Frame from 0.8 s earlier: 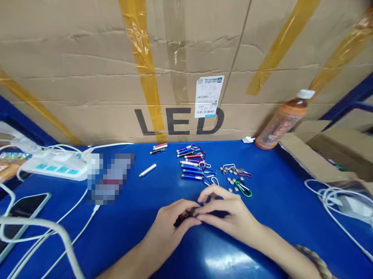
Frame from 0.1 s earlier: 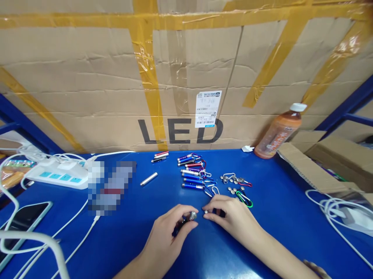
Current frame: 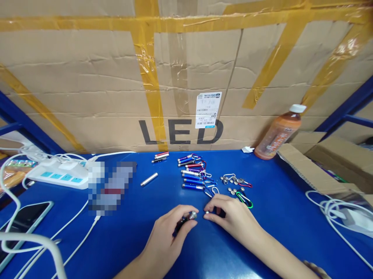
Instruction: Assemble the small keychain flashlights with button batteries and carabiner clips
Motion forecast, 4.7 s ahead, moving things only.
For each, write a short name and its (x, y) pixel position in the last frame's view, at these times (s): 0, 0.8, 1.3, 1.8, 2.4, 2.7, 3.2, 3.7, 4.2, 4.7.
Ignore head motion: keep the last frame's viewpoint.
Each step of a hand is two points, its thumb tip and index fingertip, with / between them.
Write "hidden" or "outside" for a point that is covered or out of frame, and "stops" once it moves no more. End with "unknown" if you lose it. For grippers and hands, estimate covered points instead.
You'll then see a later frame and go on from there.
silver button battery: (207, 212) (205, 214) (202, 214) (198, 221) hidden hidden hidden hidden hidden hidden
flashlight end cap with ring: (225, 181) (225, 181) (225, 181) (225, 181) (223, 179) (223, 182) (220, 182) (219, 178) (198, 190) (194, 212)
left hand: (193, 218)/(199, 214) (190, 218)/(202, 221) (192, 216)/(197, 226) (194, 218)/(198, 228) (191, 212)/(196, 215) (189, 212)/(195, 213) (187, 210)/(194, 213) (186, 212)/(194, 214) (183, 214)/(190, 212) (189, 216)/(194, 220)
right hand: (206, 216)/(205, 214) (205, 213)/(204, 214) (202, 216)/(201, 215) (197, 225)/(197, 228) (225, 182)/(222, 179) (224, 184)/(222, 183) (218, 184)/(218, 181) (219, 182)/(217, 179) (195, 188)/(193, 187) (193, 209)/(194, 211)

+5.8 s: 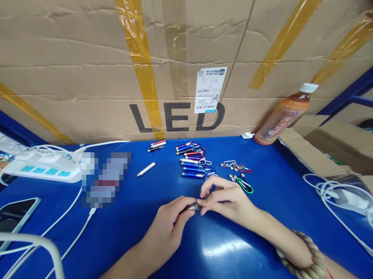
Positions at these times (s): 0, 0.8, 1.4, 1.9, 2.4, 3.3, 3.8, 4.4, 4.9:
green flashlight body: (191, 207) (191, 208) (192, 207) (194, 209) (187, 205) (191, 209) (185, 201) (190, 209) (194, 213)
flashlight end cap with ring: (199, 206) (196, 208) (198, 206) (197, 207) (197, 202) (195, 207) (191, 200) (195, 211) (199, 213)
left hand: (192, 207)/(204, 208) (189, 208)/(192, 217) (189, 208)/(192, 212) (189, 210)/(194, 218) (190, 207)/(197, 197) (190, 209)/(201, 202) (185, 202)/(194, 198) (189, 209)/(196, 214) (191, 211)/(196, 218)
right hand: (202, 207)/(200, 215) (194, 212)/(208, 217) (196, 206)/(202, 214) (196, 206)/(199, 218) (196, 205)/(200, 211) (191, 206)/(204, 214) (201, 203)/(192, 197) (200, 206)/(199, 217) (195, 219)/(208, 218)

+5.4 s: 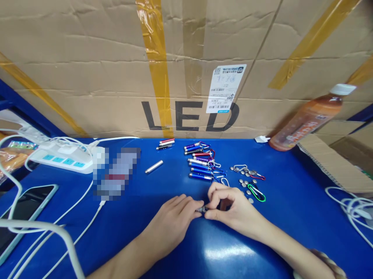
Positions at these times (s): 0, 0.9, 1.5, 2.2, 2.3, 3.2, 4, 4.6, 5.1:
green flashlight body: (199, 209) (195, 211) (192, 209) (194, 211) (193, 209) (198, 211) (194, 206) (199, 217) (198, 218)
flashlight end cap with ring: (205, 209) (206, 211) (204, 212) (204, 209) (204, 207) (206, 214) (203, 209) (209, 223) (207, 220)
left hand: (200, 213)/(203, 207) (202, 217)/(211, 204) (202, 208)/(204, 215) (203, 213)/(207, 208) (200, 211)/(204, 203) (198, 212)/(207, 216) (196, 205)/(204, 208) (199, 217)/(202, 227) (197, 217)/(198, 227)
right hand: (201, 215)/(213, 216) (202, 214)/(211, 212) (206, 215)/(200, 209) (207, 210)/(198, 202) (205, 211)/(198, 202) (211, 214)/(206, 219) (209, 214)/(199, 209) (211, 222)/(208, 228) (202, 226)/(215, 228)

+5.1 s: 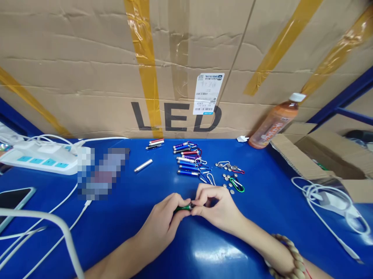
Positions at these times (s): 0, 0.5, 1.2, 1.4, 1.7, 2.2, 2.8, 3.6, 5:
green flashlight body: (184, 208) (184, 202) (180, 198) (179, 196) (180, 198) (180, 202) (185, 204) (187, 210) (182, 197)
flashlight end cap with ring: (192, 207) (191, 200) (189, 196) (189, 193) (188, 196) (189, 200) (192, 202) (194, 208) (188, 196)
left hand: (184, 207)/(184, 215) (188, 202)/(195, 194) (185, 200)/(193, 196) (184, 197)/(191, 196) (184, 198)/(191, 200) (186, 201)/(192, 204) (188, 205)/(193, 209) (186, 210)/(189, 218) (182, 198)/(191, 196)
right hand: (187, 212)/(199, 214) (187, 203)/(196, 209) (186, 201)/(191, 200) (190, 199)/(185, 191) (190, 199)/(183, 192) (192, 202)/(187, 203) (194, 207)/(194, 210) (188, 217)/(200, 216) (192, 200)/(186, 194)

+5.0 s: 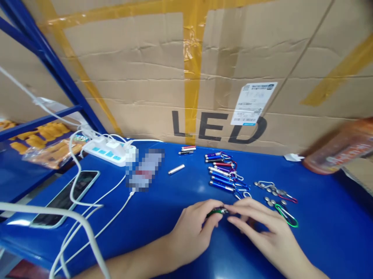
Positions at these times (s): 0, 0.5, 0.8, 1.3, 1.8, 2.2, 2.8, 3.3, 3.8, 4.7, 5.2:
green flashlight body: (217, 211) (217, 214) (217, 221) (221, 222) (219, 218) (216, 213) (217, 216) (222, 226) (223, 229) (223, 220) (216, 211)
flashlight end cap with ring: (226, 212) (223, 215) (227, 222) (229, 222) (228, 219) (226, 215) (229, 216) (234, 227) (233, 228) (227, 220) (227, 210)
left hand: (218, 212)/(227, 213) (216, 215)/(224, 226) (218, 222)/(217, 230) (219, 220)/(220, 230) (224, 220)/(229, 219) (219, 213)/(228, 214) (222, 217)/(230, 218) (226, 228)/(229, 232) (223, 229)/(229, 239) (218, 216)/(233, 218) (218, 214)/(224, 210)
right hand: (230, 218)/(223, 210) (230, 221)/(220, 222) (228, 220)/(227, 231) (226, 227)/(234, 232) (227, 218)/(238, 229) (225, 218)/(231, 219) (232, 221)/(229, 219) (234, 224)/(236, 235) (230, 221)/(235, 237) (222, 219)/(238, 231) (227, 213)/(222, 206)

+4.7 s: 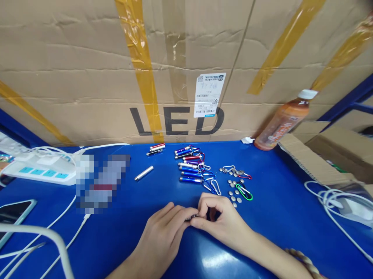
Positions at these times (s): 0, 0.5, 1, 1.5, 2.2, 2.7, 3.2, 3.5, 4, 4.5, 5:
green flashlight body: (190, 219) (183, 210) (186, 212) (186, 212) (189, 219) (187, 214) (187, 213) (185, 212) (187, 217) stops
flashlight end cap with ring: (194, 217) (193, 207) (192, 211) (193, 210) (197, 219) (194, 214) (194, 213) (193, 213) (195, 219) (193, 220) (194, 215)
left hand: (185, 216)/(199, 214) (186, 213)/(191, 207) (185, 216)/(193, 203) (187, 214)/(196, 206) (189, 220)/(195, 224) (185, 215)/(194, 214) (186, 215)/(194, 214) (186, 213)/(194, 214) (185, 218)/(190, 225) (185, 218)/(192, 223) (186, 216)/(193, 219)
right hand: (188, 218)/(204, 224) (193, 210)/(188, 204) (194, 214)/(188, 212) (193, 211)/(192, 214) (195, 223)/(200, 223) (194, 220)/(197, 218) (195, 218)/(197, 217) (194, 217)/(195, 215) (192, 225)/(195, 225) (189, 227)/(198, 227) (190, 224)/(199, 220)

